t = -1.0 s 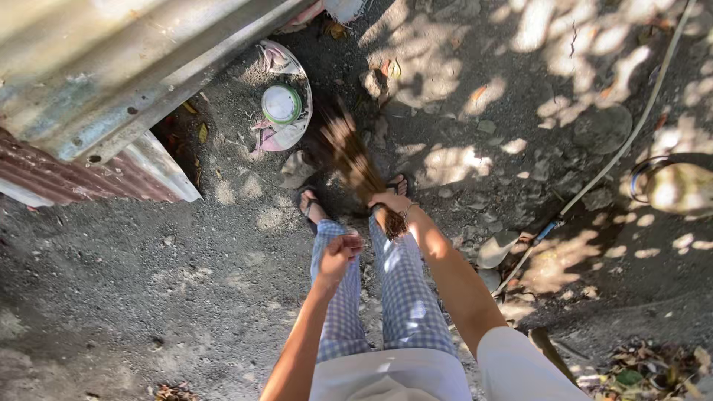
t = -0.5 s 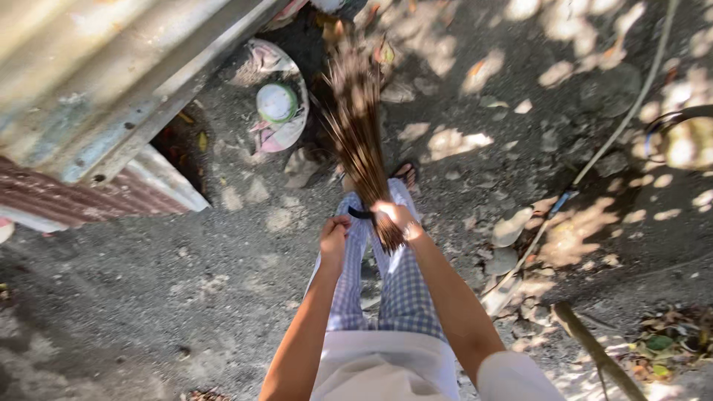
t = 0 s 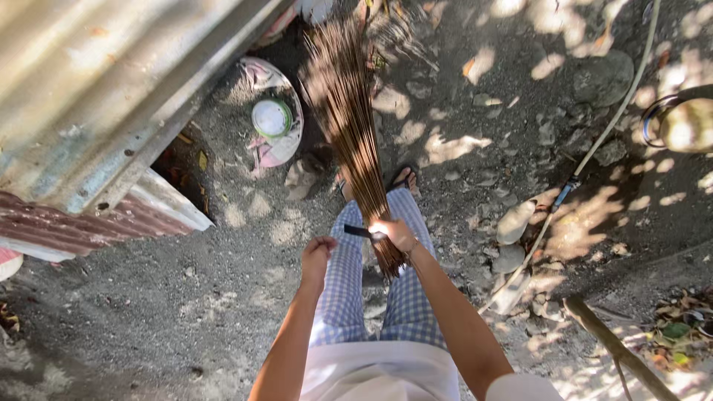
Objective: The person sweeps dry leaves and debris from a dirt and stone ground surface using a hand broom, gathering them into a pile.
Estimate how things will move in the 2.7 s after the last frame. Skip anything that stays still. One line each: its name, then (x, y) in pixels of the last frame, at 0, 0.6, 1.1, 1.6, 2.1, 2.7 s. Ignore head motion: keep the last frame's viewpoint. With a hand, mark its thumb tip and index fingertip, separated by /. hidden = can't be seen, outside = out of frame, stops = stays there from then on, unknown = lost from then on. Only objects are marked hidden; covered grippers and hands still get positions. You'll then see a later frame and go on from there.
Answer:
brown stick hand broom: (355, 145) (358, 162) (381, 150) (469, 160) (460, 158) (391, 143)
left hand: (325, 251)/(333, 242) (324, 260)/(331, 253) (318, 257)/(326, 251) (278, 246)/(285, 239) (276, 244)/(288, 239) (267, 234)/(280, 230)
right hand: (376, 223)/(373, 226) (372, 203)/(372, 217) (398, 212)/(398, 222) (453, 223)/(447, 230) (447, 219)/(439, 227) (403, 224)/(399, 239)

